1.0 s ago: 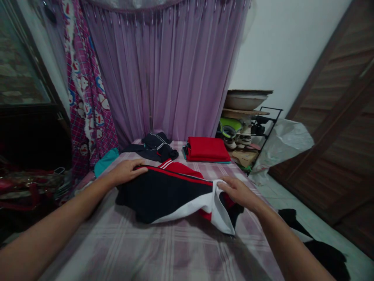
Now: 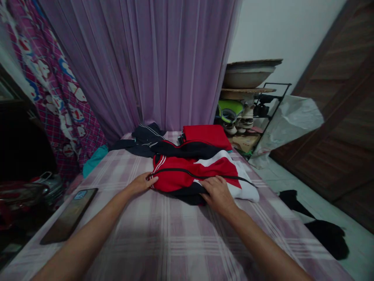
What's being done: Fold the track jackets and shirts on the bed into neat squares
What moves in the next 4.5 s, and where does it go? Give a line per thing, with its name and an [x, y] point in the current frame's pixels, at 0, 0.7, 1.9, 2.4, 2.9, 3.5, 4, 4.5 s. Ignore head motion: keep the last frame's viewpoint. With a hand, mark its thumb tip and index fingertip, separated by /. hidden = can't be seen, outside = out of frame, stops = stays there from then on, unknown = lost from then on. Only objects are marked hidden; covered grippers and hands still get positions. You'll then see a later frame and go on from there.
red, white and navy track jacket: [198, 174] [190, 197] [174, 191] [176, 191] [176, 190] [183, 192] [189, 193] [184, 197]
left hand: [159, 176]/[155, 173] [131, 163]/[130, 162] [126, 149]/[124, 147] [131, 170]/[129, 165] [118, 190]/[119, 194] [125, 196]/[124, 202] [118, 207]/[113, 214] [136, 178]/[131, 179]
right hand: [202, 191]/[196, 182] [248, 195]/[240, 192] [212, 126]/[210, 125] [218, 148]/[218, 143] [228, 182]/[231, 186] [245, 180]/[247, 188] [251, 181]/[253, 186] [232, 172]/[229, 163]

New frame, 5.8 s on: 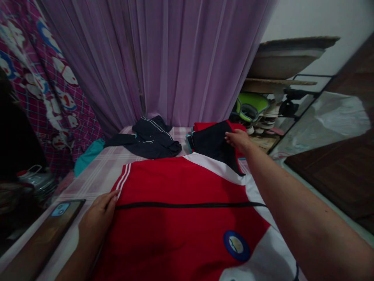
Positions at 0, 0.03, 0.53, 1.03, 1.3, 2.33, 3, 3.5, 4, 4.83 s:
red, white and navy track jacket: [187, 215] [187, 215] [180, 220] [179, 216] [187, 225] [182, 238] [185, 269] [181, 204] [179, 206] [185, 240]
left hand: [114, 198]/[119, 192] [114, 197]/[118, 192] [114, 195]/[117, 188] [116, 207]/[112, 195] [118, 237]/[114, 211] outside/[139, 260] outside/[100, 278] [116, 198]/[111, 180] [94, 222]/[88, 204] [84, 248]/[87, 234]
right hand: [223, 132]/[225, 131] [222, 130]/[224, 129] [227, 154]/[224, 149] [282, 234]/[277, 234] outside/[276, 245] [285, 257]/[268, 249] outside [281, 154]/[276, 150] [259, 209]/[253, 202] [308, 267]/[295, 256]

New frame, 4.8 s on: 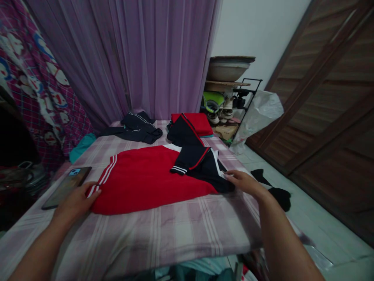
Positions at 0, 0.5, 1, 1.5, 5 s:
red, white and navy track jacket: [162, 176] [169, 178] [173, 176] [167, 176] [163, 178]
left hand: [98, 187]/[97, 185] [179, 165]/[171, 159] [155, 147]/[154, 144] [114, 139]/[112, 139] unknown
right hand: [224, 176]/[222, 177] [225, 187]/[231, 194] [229, 188]/[227, 184] [230, 181]/[224, 175] [170, 147]/[169, 144]

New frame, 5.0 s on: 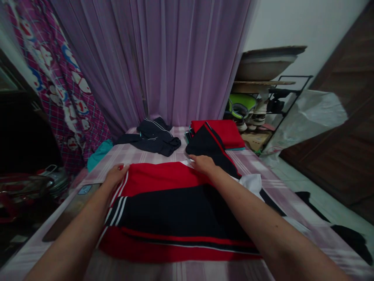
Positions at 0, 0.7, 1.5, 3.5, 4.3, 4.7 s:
right hand: [192, 163]/[190, 157] [190, 162]/[189, 155] [196, 210]/[195, 192] [236, 213]/[231, 200] [230, 202]/[223, 191] [231, 222]/[222, 204]

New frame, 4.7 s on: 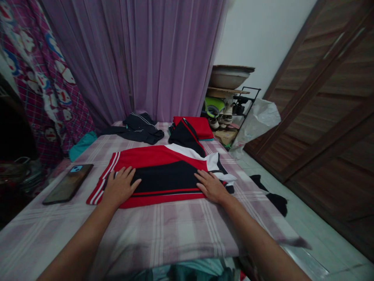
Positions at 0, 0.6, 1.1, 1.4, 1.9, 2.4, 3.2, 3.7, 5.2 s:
left hand: [139, 180]/[136, 169] [139, 180]/[136, 170] [140, 180]/[136, 170] [140, 180]/[136, 171] [125, 157]/[126, 157] [129, 153]/[128, 154] [117, 174]/[128, 171] [147, 171]/[152, 160] [134, 173]/[136, 167]
right hand: [196, 185]/[192, 176] [195, 185]/[192, 175] [161, 176]/[158, 167] [184, 170]/[182, 165] [189, 129]/[190, 125] [186, 123]/[185, 125] [210, 188]/[204, 185] [212, 186]/[217, 193] [198, 165]/[201, 160]

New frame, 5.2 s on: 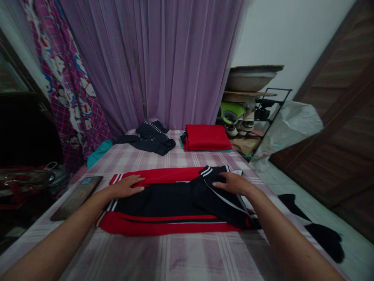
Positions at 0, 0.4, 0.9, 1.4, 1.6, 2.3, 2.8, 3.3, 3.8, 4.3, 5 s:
left hand: [142, 189]/[144, 180] [164, 187]/[169, 174] [164, 202]/[168, 196] [139, 170]/[139, 162] [149, 177]/[150, 170] [155, 184]/[153, 173] [155, 184]/[153, 173] [157, 184]/[154, 173] [176, 176]/[173, 172] [162, 182]/[158, 174] [139, 187]/[137, 177]
right hand: [213, 184]/[218, 177] [223, 184]/[218, 183] [219, 221]/[207, 196] [216, 166]/[212, 162] [195, 168]/[192, 162] [212, 170]/[214, 165] [176, 181]/[175, 173] [197, 169]/[199, 161] [183, 186]/[184, 176] [182, 185]/[183, 176] [150, 187]/[153, 175]

